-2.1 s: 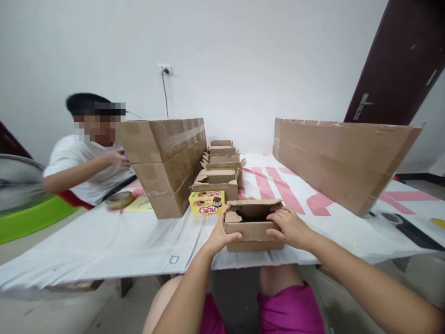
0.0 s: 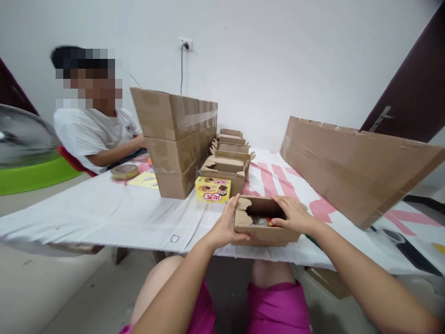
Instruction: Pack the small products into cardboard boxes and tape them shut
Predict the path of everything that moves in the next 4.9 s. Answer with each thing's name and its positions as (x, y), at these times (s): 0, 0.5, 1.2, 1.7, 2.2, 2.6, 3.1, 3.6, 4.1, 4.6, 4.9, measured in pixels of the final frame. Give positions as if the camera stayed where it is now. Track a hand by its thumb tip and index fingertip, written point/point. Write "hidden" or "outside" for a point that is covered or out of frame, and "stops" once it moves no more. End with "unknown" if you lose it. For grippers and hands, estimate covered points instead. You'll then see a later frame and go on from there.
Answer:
small cardboard box with torn flaps: (266, 222) (264, 223) (271, 213) (265, 217) stops
left hand: (250, 239)/(239, 194) (249, 234)/(233, 192) (248, 235)/(237, 204) (249, 233)/(237, 194) (242, 223)/(234, 193) (238, 214)/(232, 190) (238, 212)/(235, 198) (238, 212)/(233, 194) (238, 211)/(238, 201) (237, 212)/(237, 204) (237, 211)/(234, 198)
right hand: (270, 221)/(270, 197) (269, 215)/(269, 197) (294, 215)/(299, 195) (300, 200)/(292, 195) (309, 229)/(304, 222) (295, 192)/(285, 181) (295, 200)/(287, 194) (300, 233)/(296, 224) (286, 193)/(281, 188) (278, 209)/(275, 208) (275, 231)/(273, 218)

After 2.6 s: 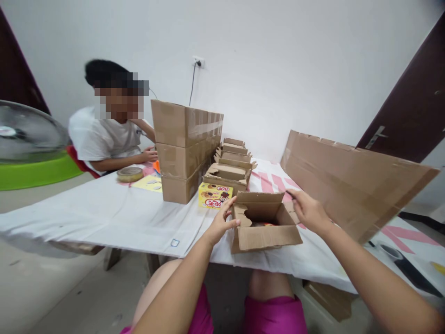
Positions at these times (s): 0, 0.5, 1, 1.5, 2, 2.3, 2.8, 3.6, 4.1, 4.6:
left hand: (240, 220)/(235, 197) (240, 218)/(237, 205) (240, 219)/(236, 201) (240, 218)/(240, 208) (239, 218)/(239, 211) (239, 218)/(237, 205) (236, 216)/(239, 202) (237, 221)/(240, 199) stops
right hand: (296, 202)/(286, 191) (295, 210)/(287, 204) (299, 244)/(295, 235) (287, 202)/(282, 197) (279, 218)/(276, 217) (275, 240)/(274, 226) (274, 238)/(272, 222) (270, 238)/(273, 223) stops

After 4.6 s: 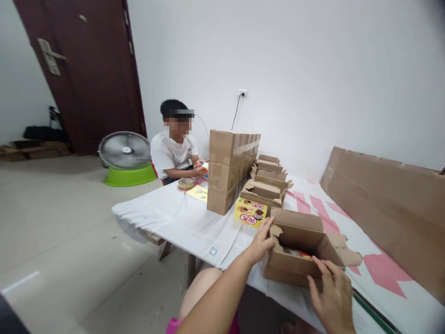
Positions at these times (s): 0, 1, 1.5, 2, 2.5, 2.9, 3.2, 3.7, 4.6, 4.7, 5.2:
small square sticker: (213, 251) (213, 251) (213, 251) (213, 251) (213, 251) (213, 251) (213, 251) (213, 251) (244, 269) (248, 271) (271, 284)
left hand: (273, 244)/(274, 219) (286, 262)/(267, 215) (257, 221)/(254, 218) (268, 242)/(269, 238) (269, 246)/(267, 237) (269, 247)/(266, 238) (267, 248)/(266, 241) (265, 240)/(261, 237) (223, 251)/(223, 246) (214, 251)/(213, 245) (270, 285)/(264, 277)
right hand: (311, 275)/(314, 259) (285, 259)/(289, 261) (272, 263)/(265, 233) (272, 259)/(266, 232) (273, 259)/(266, 232) (273, 259)/(267, 233) (273, 260)/(267, 233) (272, 260)/(266, 233) (265, 307)/(264, 311) (261, 309)/(261, 315) (273, 289)/(272, 284)

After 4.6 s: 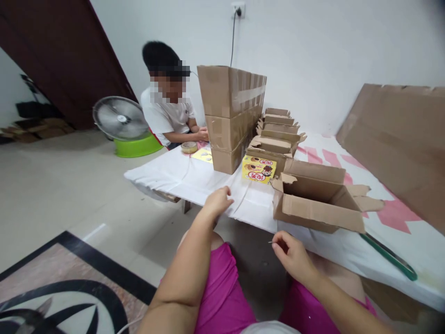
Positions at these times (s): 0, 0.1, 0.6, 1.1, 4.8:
small square sticker: (254, 216) (258, 218) (280, 227) (290, 230) hidden
left hand: (234, 203)/(233, 199) (226, 203)/(224, 199) (280, 228)/(274, 222) (293, 236)/(289, 231) (319, 206)/(311, 206)
right hand: (274, 243)/(274, 246) (271, 244)/(271, 248) (282, 231)/(281, 227) (291, 235)/(291, 236) unknown

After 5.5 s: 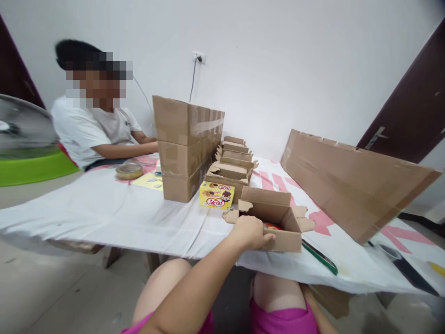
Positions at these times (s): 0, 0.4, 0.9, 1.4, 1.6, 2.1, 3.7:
small cardboard box with torn flaps: (269, 219) (269, 222) (269, 220) (267, 224) (259, 220) (222, 209) (222, 213)
red snack bag: (273, 227) (273, 227) (270, 221) (267, 215) (265, 212) (294, 211) (304, 202)
left hand: (275, 236)/(257, 233) (274, 228)/(263, 224) (268, 234)/(262, 228) (268, 235)/(265, 228) (260, 231)/(259, 229) (214, 211)/(219, 209) (285, 208)/(280, 197)

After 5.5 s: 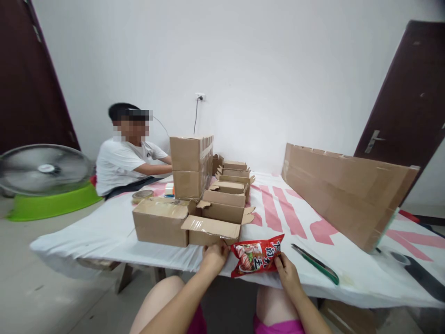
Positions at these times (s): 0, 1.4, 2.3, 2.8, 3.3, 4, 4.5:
small cardboard box with torn flaps: hidden (223, 206) (224, 199) (227, 192) stops
red snack bag: (257, 256) (256, 255) (254, 258) (255, 257) (236, 232) (224, 213) (224, 213)

